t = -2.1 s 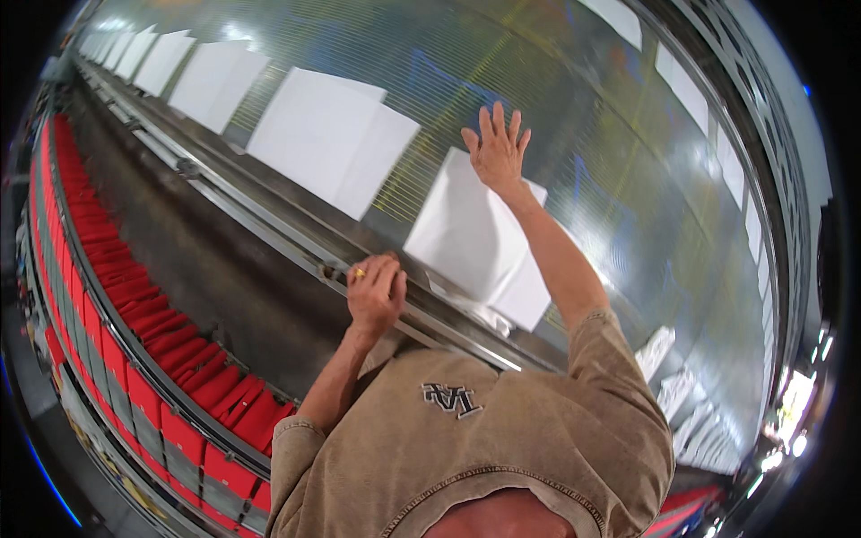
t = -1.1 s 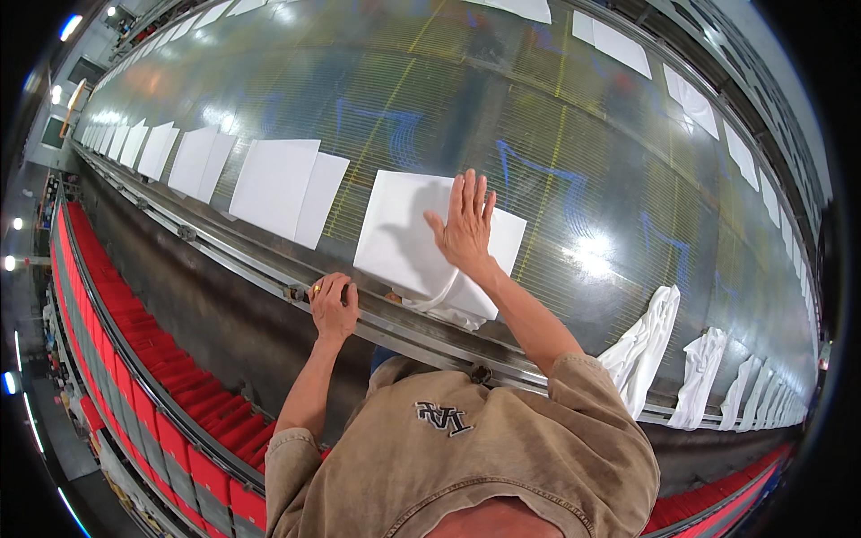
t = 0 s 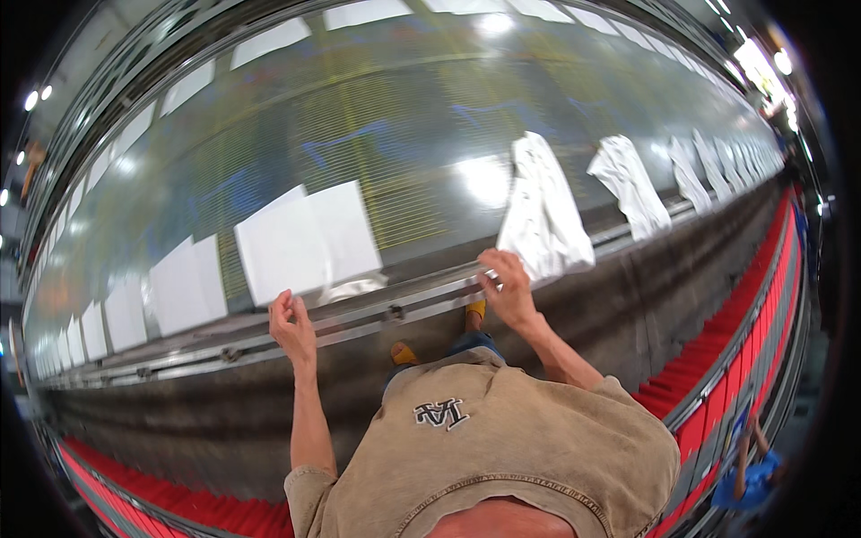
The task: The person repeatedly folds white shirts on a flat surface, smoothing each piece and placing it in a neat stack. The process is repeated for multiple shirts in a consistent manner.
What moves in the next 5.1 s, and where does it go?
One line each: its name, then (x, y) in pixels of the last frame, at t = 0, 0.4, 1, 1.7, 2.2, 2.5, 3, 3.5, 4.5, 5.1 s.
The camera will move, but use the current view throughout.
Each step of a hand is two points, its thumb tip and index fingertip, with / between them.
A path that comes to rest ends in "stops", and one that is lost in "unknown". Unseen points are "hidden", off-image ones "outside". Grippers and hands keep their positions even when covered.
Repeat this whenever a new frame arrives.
white shirt: (542, 213) (540, 207) (528, 215) (507, 232) (503, 239) (514, 229) (514, 235) (457, 205) (448, 223) (449, 226)
left hand: (299, 298)/(292, 291) (511, 251)/(504, 236) (445, 246)/(450, 244) (388, 254)/(396, 258) (391, 265)/(388, 266) (395, 254)/(396, 255) (330, 220)/(337, 221) (287, 219)/(286, 220) (281, 277)/(283, 277) (284, 285)/(286, 283)
right hand: (481, 275)/(483, 257) (540, 225)/(547, 220) (566, 239)/(563, 243) (585, 225)/(589, 226) (571, 225)/(573, 229) (580, 214)/(580, 218) (595, 197)/(594, 200) (541, 175)/(538, 180) (528, 222)/(528, 229) (529, 226)/(529, 232)

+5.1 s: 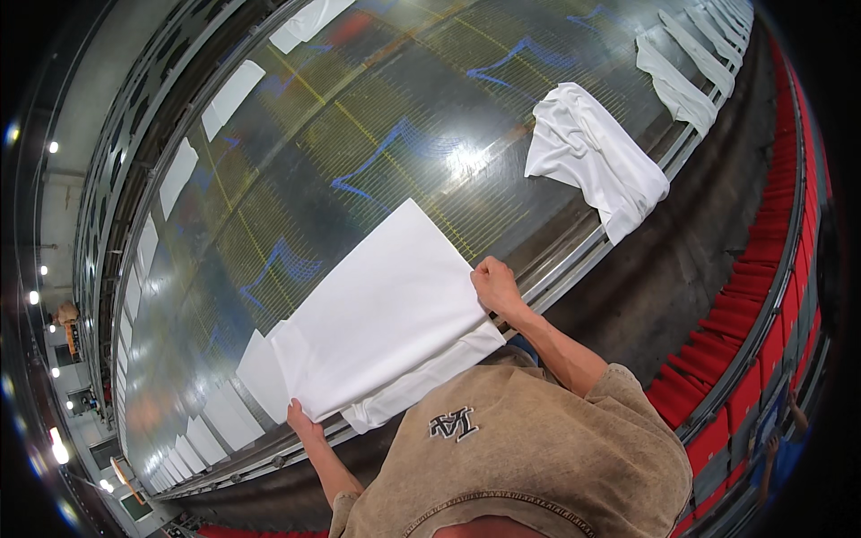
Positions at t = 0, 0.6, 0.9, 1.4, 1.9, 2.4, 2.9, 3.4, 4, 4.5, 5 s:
white shirt: (387, 312) (387, 314) (390, 313) (394, 309) (385, 315) (385, 316) (392, 314) (386, 310) (391, 308) (386, 306) (366, 316)
left hand: (292, 396)/(295, 390) (295, 396)/(299, 391) (297, 397)/(301, 391) (341, 346)/(318, 332) (413, 277)/(402, 242) (421, 255)/(404, 220) (431, 252)/(415, 216) (440, 267)/(425, 232) (387, 376)/(383, 368) (398, 407)/(393, 403) (330, 402)/(327, 399)
right hand: (474, 272)/(479, 276) (475, 274)/(480, 277) (476, 272)/(482, 276) (474, 276)/(480, 275) (475, 277)/(482, 275) (475, 280)/(481, 277) (476, 282)/(483, 279) (475, 280)/(484, 276) (513, 322)/(512, 318) (499, 349)/(493, 346) (471, 319)/(470, 298)

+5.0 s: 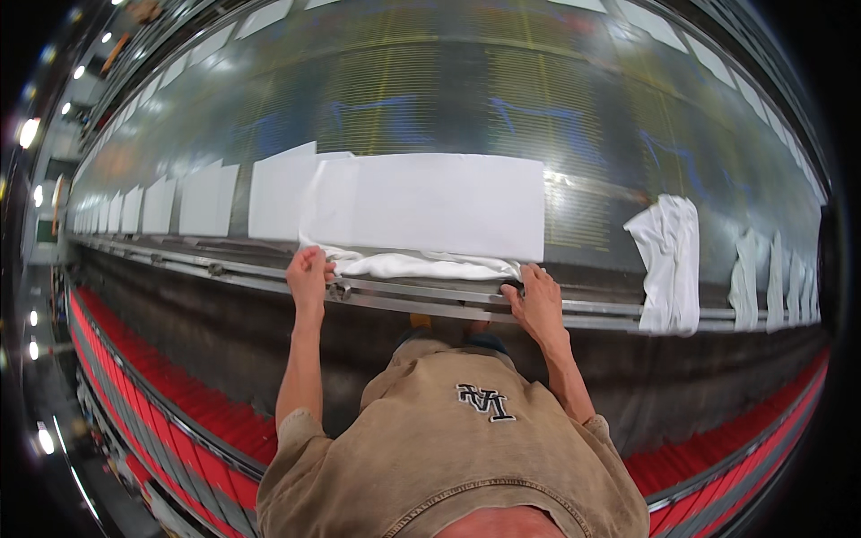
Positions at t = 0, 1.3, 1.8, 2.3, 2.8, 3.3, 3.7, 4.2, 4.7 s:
white shirt: (420, 213) (412, 207) (453, 209) (449, 213) (452, 214) (451, 214) (454, 209) (462, 208) (467, 207)
left hand: (322, 254)/(319, 249) (345, 251)/(343, 253) (422, 249)/(419, 253) (433, 253)/(424, 250) (440, 260)/(434, 261) (437, 262)/(433, 266) (444, 268)/(441, 272) (483, 264)/(480, 266) (506, 254)/(498, 258)
right hand: (509, 285)/(521, 269) (348, 162)/(345, 162) (431, 150)/(427, 150) (438, 158)/(429, 156) (439, 158)/(436, 156) (439, 159)/(435, 155) (446, 156)/(441, 152) (479, 147)/(477, 144) (492, 145)/(489, 144)

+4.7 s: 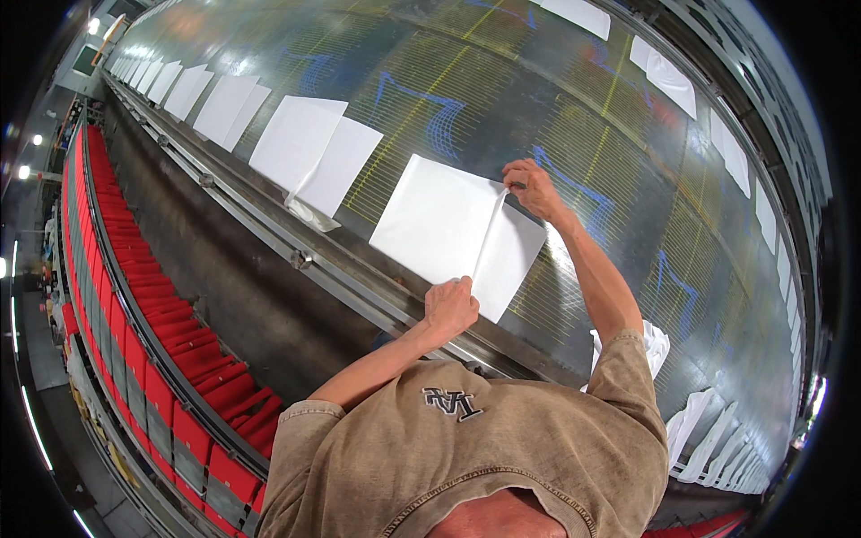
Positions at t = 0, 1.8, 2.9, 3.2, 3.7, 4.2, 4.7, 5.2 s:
white shirt: (457, 235) (483, 239) stops
white shirt: (652, 347) (652, 347) (626, 390) (634, 397) (616, 397) (612, 402) (627, 409) (643, 422)
left hand: (470, 298)/(461, 297) (418, 225)/(409, 194) (569, 391)/(558, 376) (583, 357)/(583, 356) (545, 326)/(549, 324) (512, 315)/(515, 311) (535, 335)/(528, 325) (532, 305)/(531, 300)
right hand: (513, 189)/(510, 186) (451, 316)/(450, 279) (592, 402)/(592, 403) (604, 411)/(601, 408) (611, 410)/(607, 412) (641, 415)/(632, 416) (632, 417)/(631, 414) (650, 433)/(646, 429)

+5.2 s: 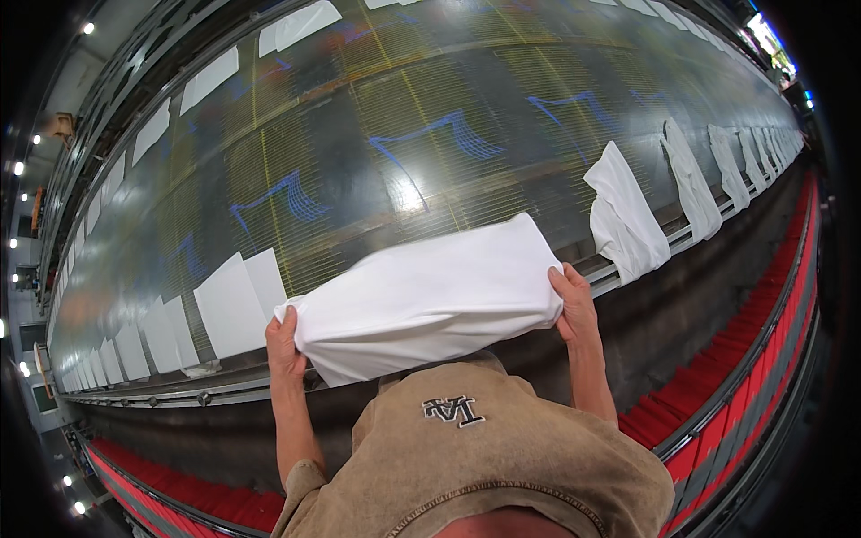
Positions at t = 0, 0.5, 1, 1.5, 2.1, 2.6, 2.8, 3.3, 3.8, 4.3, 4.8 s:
white shirt: (424, 301) (367, 278) (369, 280) (375, 287) stops
left hand: (290, 306)/(297, 301) (228, 268)/(236, 257) (251, 297)/(252, 290) (250, 311)/(253, 305) (252, 316)/(254, 309) (250, 317)/(253, 310) (249, 317)/(253, 311) (248, 317)/(255, 312) (253, 318)/(250, 311) (253, 322)/(250, 316) (249, 324)/(234, 320)
right hand: (551, 268)/(545, 268) (505, 201)/(498, 212) (461, 248)/(461, 259) (461, 265)/(463, 271) (462, 270)/(468, 274) stops

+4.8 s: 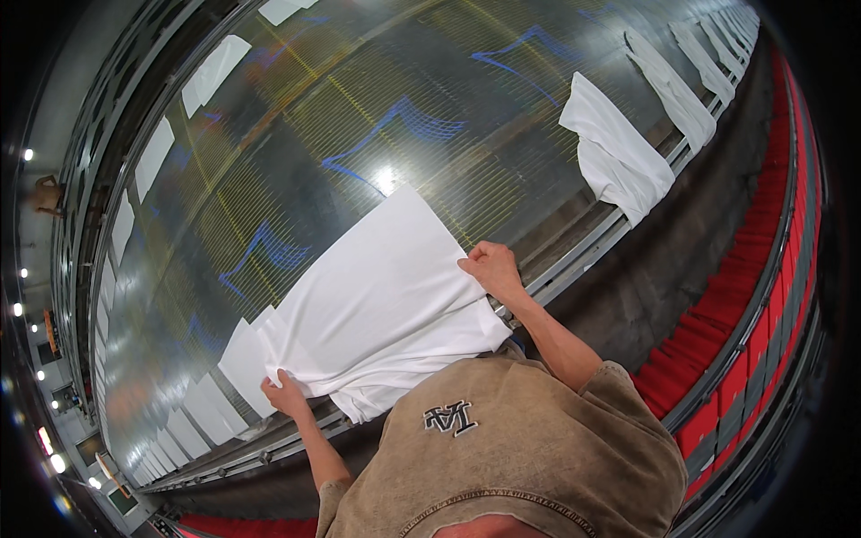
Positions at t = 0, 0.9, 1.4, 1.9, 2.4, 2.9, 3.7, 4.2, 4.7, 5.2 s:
white shirt: (386, 303) (391, 301) (390, 305) (387, 300) (383, 294) (376, 305) (378, 319) (367, 284) (367, 278) (361, 280)
left hand: (279, 377)/(265, 378) (444, 254)/(422, 214) (437, 235)/(411, 197) (453, 302)/(450, 260) (462, 299)/(460, 263) (368, 421)/(354, 423) (356, 414)/(347, 406) (351, 379)/(332, 373) (313, 385)/(308, 385) (320, 377)/(312, 376)
right hand: (461, 262)/(473, 265) (465, 262)/(476, 264) (467, 265)/(478, 267) (471, 265)/(484, 265) (469, 266)/(481, 263) (524, 346)/(523, 340) (490, 336)/(489, 313) (428, 336)/(441, 317) (378, 334)/(377, 327) (263, 322)/(261, 322)

